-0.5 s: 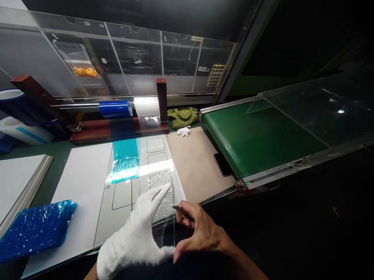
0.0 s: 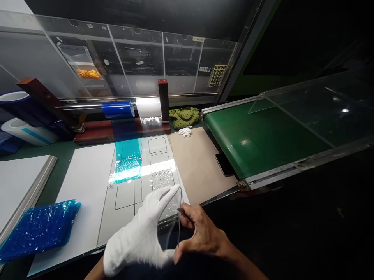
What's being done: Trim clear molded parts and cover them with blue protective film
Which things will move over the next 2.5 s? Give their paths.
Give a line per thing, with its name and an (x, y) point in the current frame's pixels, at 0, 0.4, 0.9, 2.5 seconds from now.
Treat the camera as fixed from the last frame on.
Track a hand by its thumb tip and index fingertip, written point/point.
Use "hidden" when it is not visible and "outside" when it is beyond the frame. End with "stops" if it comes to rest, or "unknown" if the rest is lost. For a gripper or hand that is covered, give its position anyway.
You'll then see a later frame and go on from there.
clear molded plastic part: (169, 219) (171, 216) (171, 219) (164, 208)
small metal trimming knife: (183, 212) (184, 212) (184, 216) (205, 177)
left hand: (178, 254)/(177, 187) (182, 250)/(182, 183) (183, 255)/(182, 185) (167, 204)/(141, 179)
right hand: (169, 268)/(188, 226) (168, 254)/(187, 228) (169, 257)/(187, 232) (211, 183)/(205, 175)

